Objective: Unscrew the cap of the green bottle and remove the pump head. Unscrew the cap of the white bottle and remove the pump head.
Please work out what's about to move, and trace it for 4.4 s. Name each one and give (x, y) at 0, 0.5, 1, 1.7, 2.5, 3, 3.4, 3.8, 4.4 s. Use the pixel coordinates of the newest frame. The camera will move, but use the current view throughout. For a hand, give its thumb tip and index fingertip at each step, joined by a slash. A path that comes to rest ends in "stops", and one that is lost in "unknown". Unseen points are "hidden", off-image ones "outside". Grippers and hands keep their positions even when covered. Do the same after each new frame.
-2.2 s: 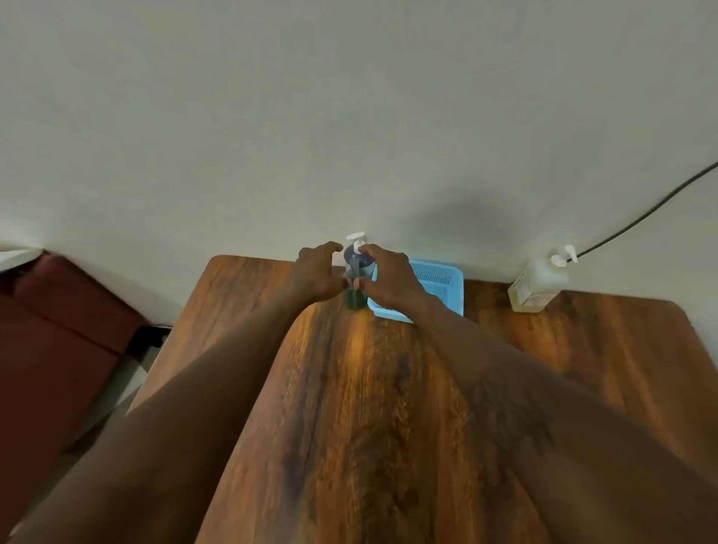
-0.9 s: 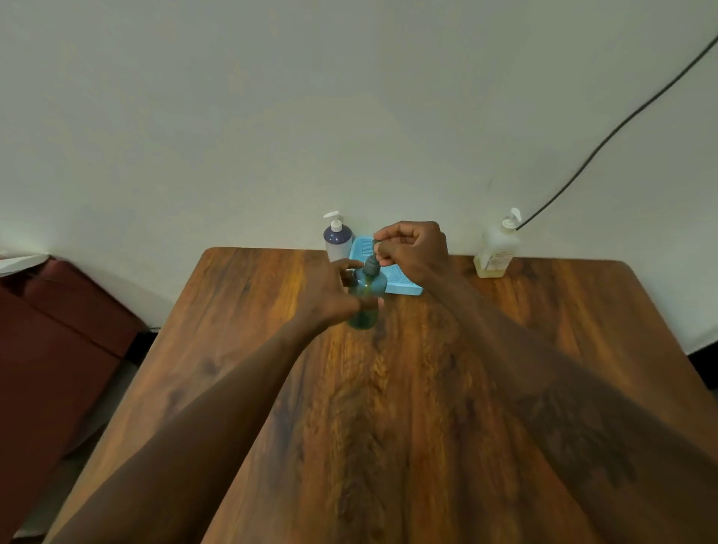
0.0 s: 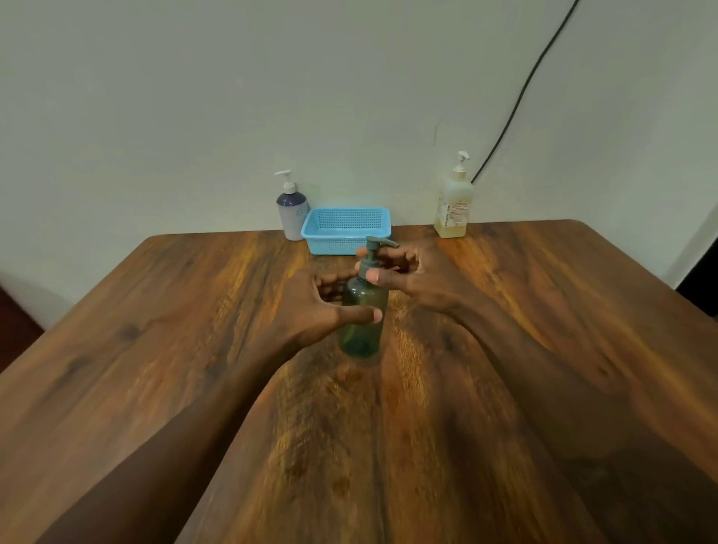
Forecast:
green bottle: (362, 315) (356, 333) (357, 341) (309, 347) (337, 353) stops
dark green pump head with yellow tube: (371, 256) (361, 273) (376, 281) (434, 260) (387, 359) (380, 373) stops
left hand: (374, 313)/(364, 276) (374, 336)/(351, 285) (376, 348)/(357, 288) (323, 353)/(306, 307) (349, 365)/(323, 312) (386, 288)/(355, 234) (442, 224)/(420, 190) (451, 211)/(436, 178) (452, 217)/(435, 182)
right hand: (370, 276)/(365, 256) (362, 294)/(362, 249) (373, 312)/(372, 241) (405, 270)/(417, 257) (377, 366)/(397, 364) (397, 302)/(420, 280) (442, 221)/(466, 210) (453, 189)/(481, 182) (444, 197)/(468, 190)

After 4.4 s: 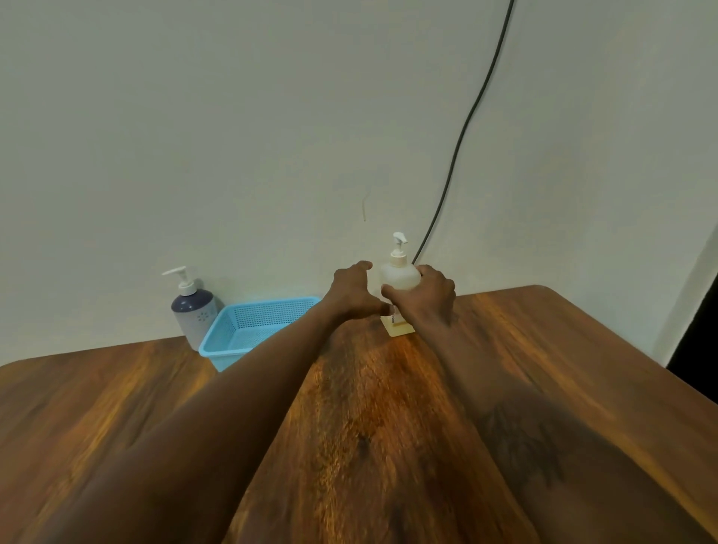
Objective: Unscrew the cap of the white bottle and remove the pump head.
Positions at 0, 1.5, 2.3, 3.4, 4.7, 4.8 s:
white rectangular bottle: (399, 298) outside outside outside outside outside
white pump head with tube: (398, 251) (386, 520) (370, 505) (360, 486) (501, 396) (571, 410)
left hand: (394, 309)/(370, 265) outside/(364, 492) outside/(351, 475) outside/(357, 496) outside/(352, 471) outside/(348, 475)
right hand: (380, 285)/(410, 272) (332, 536)/(390, 520) (326, 526)/(382, 473) (339, 510)/(364, 469) (495, 410)/(623, 271) (530, 416)/(690, 260)

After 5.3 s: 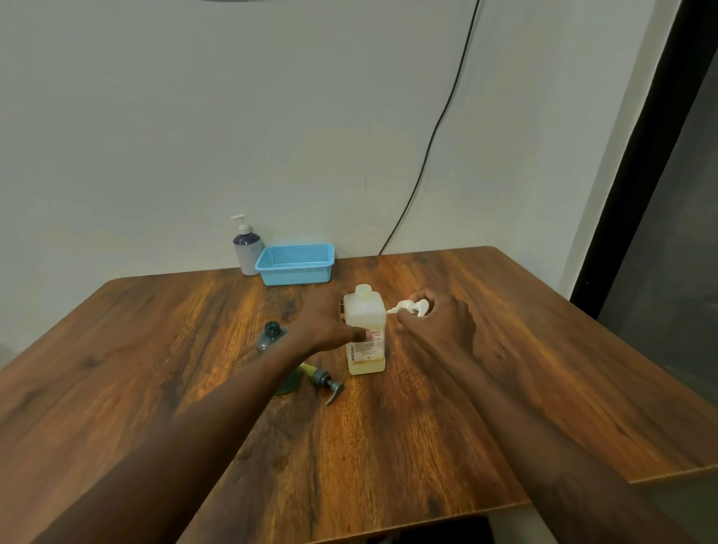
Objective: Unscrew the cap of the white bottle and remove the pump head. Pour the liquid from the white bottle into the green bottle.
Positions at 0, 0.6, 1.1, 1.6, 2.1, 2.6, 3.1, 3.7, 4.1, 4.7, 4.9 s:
green bottle: (277, 353) (277, 353) (273, 361) (272, 337) (270, 328) (269, 327) (270, 329) (272, 333) stops
white rectangular bottle: (365, 332) (366, 332) (365, 331) (343, 319) (330, 292) stops
white pump head with tube: (408, 306) (400, 356) stops
left hand: (368, 332)/(352, 293) (349, 329)/(326, 278) (289, 365)/(269, 319) (295, 340)/(274, 304) (297, 332)/(275, 290) (295, 333)/(275, 289) (295, 335)/(277, 292) (298, 339)/(278, 296) (296, 344)/(277, 301) stops
right hand: (397, 309)/(411, 307) (393, 338)/(399, 310) (353, 334)/(373, 295) (319, 326)/(338, 277) (312, 306)/(317, 264) (318, 304)/(316, 261) (325, 301)/(318, 259) stops

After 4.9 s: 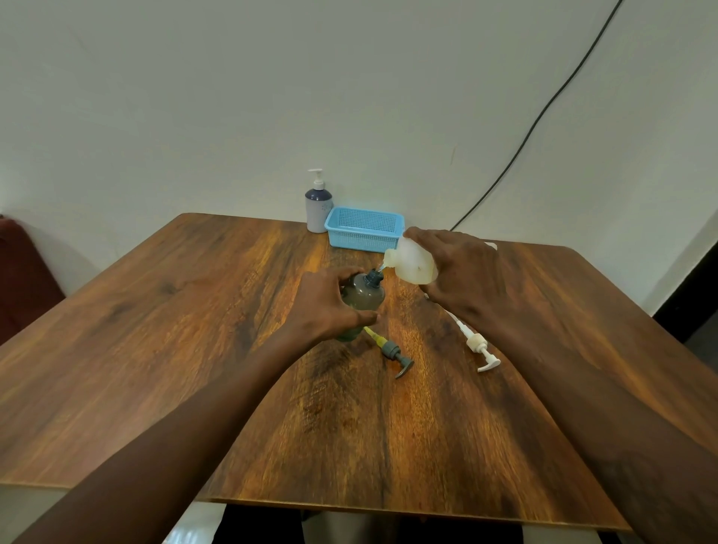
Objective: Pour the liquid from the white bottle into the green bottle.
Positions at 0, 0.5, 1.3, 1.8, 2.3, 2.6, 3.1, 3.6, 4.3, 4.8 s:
left hand: (379, 316)/(361, 267) (381, 316)/(363, 267) (382, 319)/(367, 272) stops

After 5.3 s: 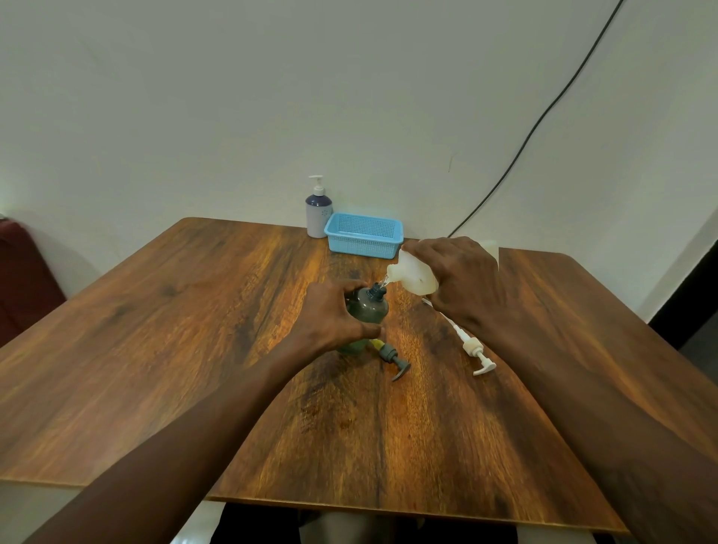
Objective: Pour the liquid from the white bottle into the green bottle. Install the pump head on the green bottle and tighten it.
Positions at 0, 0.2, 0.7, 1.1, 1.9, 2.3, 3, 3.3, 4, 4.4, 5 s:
green bottle: (365, 315) (364, 314) (368, 315) (370, 315) (364, 314) (341, 319) (304, 324) (306, 327) (332, 313) (342, 303) (348, 304)
dark green pump head with yellow tube: (388, 353) (388, 353) (388, 353) (388, 353) (388, 353) (388, 353) (358, 269) (370, 225) (342, 260) (350, 244) (358, 245)
white rectangular bottle: (426, 271) (425, 271) (428, 272) (427, 280) (431, 303) stops
left hand: (384, 329)/(367, 281) (384, 328)/(369, 282) (386, 328)/(375, 285) (390, 327)/(378, 283) (385, 321)/(365, 278) (360, 329)/(342, 286) (327, 329)/(305, 288) (329, 334)/(308, 289) (357, 314)/(336, 268) (367, 303)/(343, 261) (374, 302)/(356, 263)
right hand: (425, 290)/(415, 244) (425, 291)/(415, 244) (426, 291)/(414, 246) (410, 297)/(417, 251) (416, 302)/(446, 262) (398, 327)/(382, 315) (358, 272)/(355, 253) (373, 223)/(374, 214) (345, 268)/(339, 248) (337, 255)/(356, 245) (349, 260)/(358, 254)

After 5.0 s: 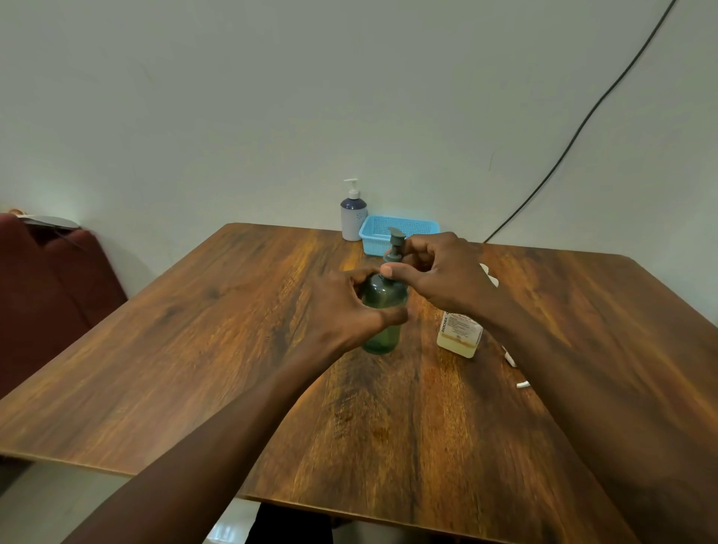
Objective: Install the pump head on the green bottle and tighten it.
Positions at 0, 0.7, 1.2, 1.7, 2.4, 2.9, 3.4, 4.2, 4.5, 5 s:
green bottle: (384, 311) (385, 307) (392, 310) (393, 286) (389, 278) (395, 278) (392, 281) (388, 256) (381, 218) (383, 207)
dark green pump head with yellow tube: (394, 251) (399, 253) (403, 253) (404, 227) (399, 223) (406, 223) (402, 231) (392, 209) (389, 176) (388, 177)
left hand: (410, 310)/(392, 269) (410, 304)/(395, 260) (419, 305)/(401, 265) (422, 281)/(402, 245) (417, 274)/(390, 234) (423, 275)/(394, 231) (411, 281)/(399, 242) (412, 249)/(390, 216) (402, 220)/(386, 198) (389, 212)/(373, 184)
right hand: (385, 266)/(393, 261) (404, 266)/(391, 228) (390, 271)/(397, 234) (394, 238)/(395, 214) (387, 239)/(402, 209) (400, 242)/(402, 203) (402, 210)/(390, 197) (382, 177)/(407, 205) (376, 186)/(385, 172) (380, 188)/(388, 183)

